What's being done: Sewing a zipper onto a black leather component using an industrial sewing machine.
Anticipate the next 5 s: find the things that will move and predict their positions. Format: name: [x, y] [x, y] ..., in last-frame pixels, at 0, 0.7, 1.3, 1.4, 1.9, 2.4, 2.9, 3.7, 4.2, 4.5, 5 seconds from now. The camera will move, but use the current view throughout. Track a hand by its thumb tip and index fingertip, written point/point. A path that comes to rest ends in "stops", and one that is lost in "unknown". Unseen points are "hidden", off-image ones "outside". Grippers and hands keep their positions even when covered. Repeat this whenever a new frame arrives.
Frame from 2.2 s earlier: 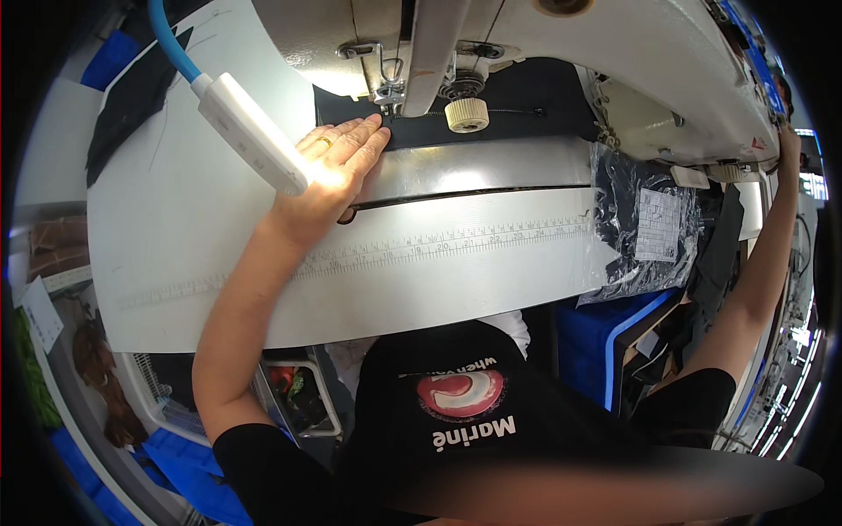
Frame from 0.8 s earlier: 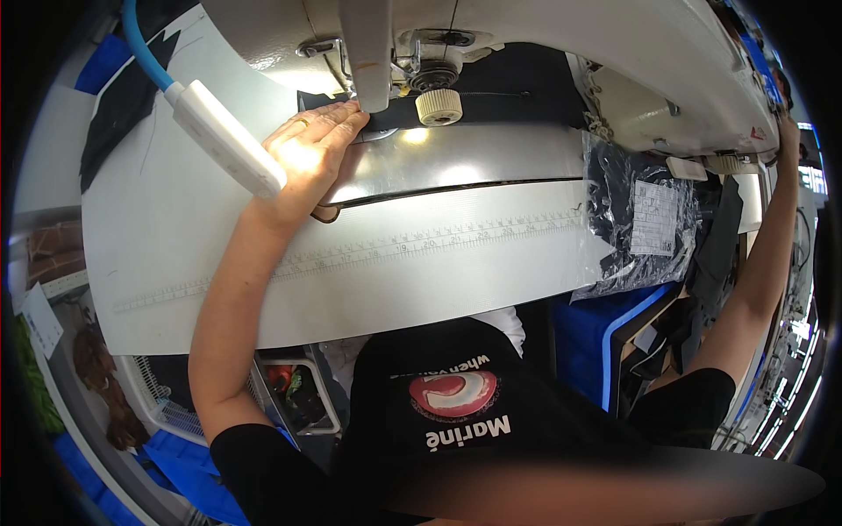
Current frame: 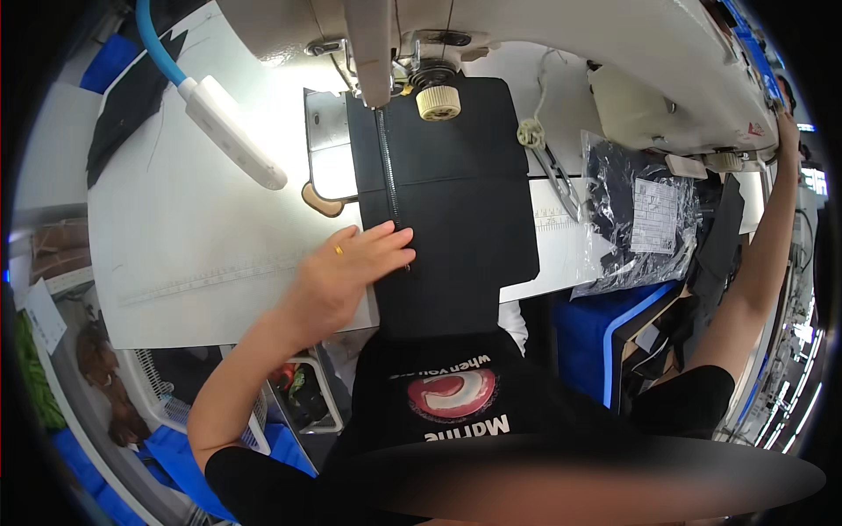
left hand: [376, 265]/[411, 247] [387, 175]/[379, 131] [381, 175]/[377, 128] [384, 174]/[380, 126] [383, 177]/[379, 129] [386, 178]/[377, 130] [389, 173]/[381, 133] [371, 167]/[361, 134] [388, 173]/[379, 128] [392, 173]/[381, 125] [393, 186]/[386, 135]

